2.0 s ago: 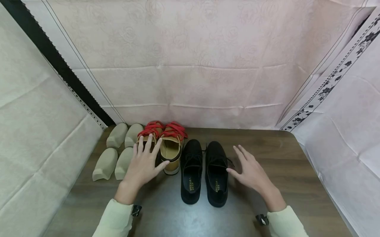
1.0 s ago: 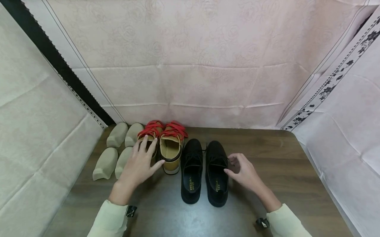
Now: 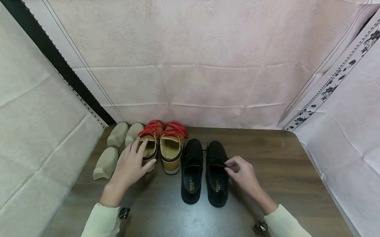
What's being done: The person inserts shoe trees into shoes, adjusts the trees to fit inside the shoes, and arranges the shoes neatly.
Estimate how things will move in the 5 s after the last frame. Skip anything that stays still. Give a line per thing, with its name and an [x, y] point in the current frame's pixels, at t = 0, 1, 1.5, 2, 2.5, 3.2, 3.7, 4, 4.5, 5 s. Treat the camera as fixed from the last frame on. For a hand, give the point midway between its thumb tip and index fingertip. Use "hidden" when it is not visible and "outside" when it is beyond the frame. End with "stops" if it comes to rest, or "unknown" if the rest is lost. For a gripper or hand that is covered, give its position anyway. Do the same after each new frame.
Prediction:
beige shoe tree: [123, 157] [123, 157] [123, 157] [123, 157] [123, 157] [129, 161] [128, 161] [128, 160] [126, 155] [125, 148]
left hand: [150, 150] [140, 149] [134, 150] [126, 154] [124, 161] [123, 166] [123, 165] [123, 164] [117, 161] [117, 153]

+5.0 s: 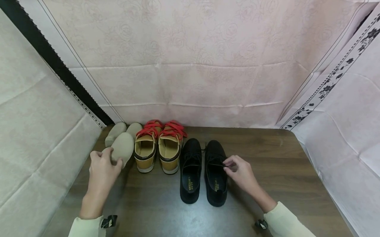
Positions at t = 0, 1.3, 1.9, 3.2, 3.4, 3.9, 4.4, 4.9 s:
beige shoe tree: [122, 149] [150, 139] [163, 142] [188, 156] [191, 161] [197, 169] [202, 175] [205, 176]
left hand: [115, 154] [141, 142] [155, 146] [178, 156] [181, 159] [189, 165] [194, 169] [199, 170]

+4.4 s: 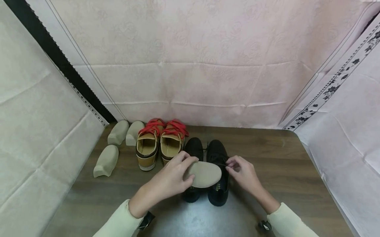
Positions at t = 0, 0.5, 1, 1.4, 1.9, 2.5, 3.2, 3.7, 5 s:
beige shoe tree: [204, 174] [207, 176] [210, 176] [215, 177] [218, 176] [218, 177] [218, 178] [218, 178] [221, 176]
left hand: [196, 168] [201, 169] [208, 170] [214, 172] [217, 172] [220, 173] [218, 175] [220, 175] [221, 170]

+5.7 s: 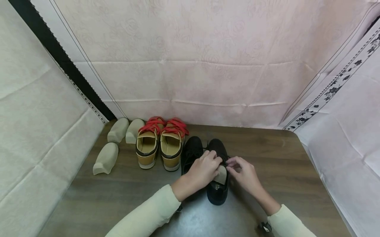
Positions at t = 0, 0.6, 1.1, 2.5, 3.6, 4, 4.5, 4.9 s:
left hand: [220, 168] [219, 167] [219, 164] [217, 162] [209, 160] [199, 162] [195, 165] [194, 167]
right hand: [225, 165] [226, 166] [225, 167] [228, 169] [219, 190] [218, 193] stops

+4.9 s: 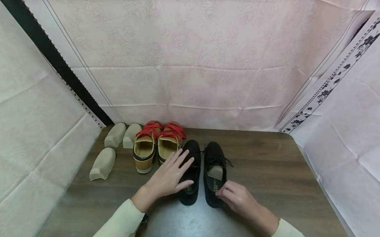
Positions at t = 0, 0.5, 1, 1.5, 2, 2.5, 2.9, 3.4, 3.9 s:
black lace-up shoe: [215, 174] [218, 173] [225, 170] [234, 167] [243, 164] [253, 162] [259, 159] [265, 156] [271, 153]
beige shoe tree: [215, 172] [218, 171] [225, 169] [234, 165] [244, 162] [253, 159] [260, 157] [266, 154] [273, 151]
left hand: [192, 169] [191, 169] [196, 168] [203, 168] [207, 166] [211, 166] [218, 167] [223, 169] [225, 170]
right hand: [217, 197] [220, 195] [229, 191] [236, 185] [246, 180] [254, 176] [260, 173] [267, 169] [273, 165]

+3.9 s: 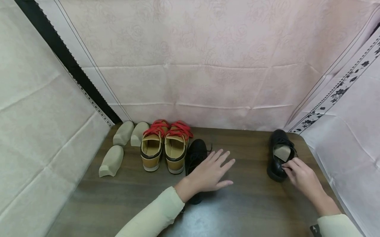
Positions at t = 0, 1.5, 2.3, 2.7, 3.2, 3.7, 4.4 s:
black lace-up shoe: [281, 155] [292, 156] stops
beige shoe tree: [282, 152] [295, 153] stops
left hand: [232, 171] [241, 172] [226, 166] [217, 164] [204, 162] [193, 161] [182, 160]
right hand: [282, 167] [306, 169] [284, 164] [268, 164] [251, 162] [235, 161] [212, 164]

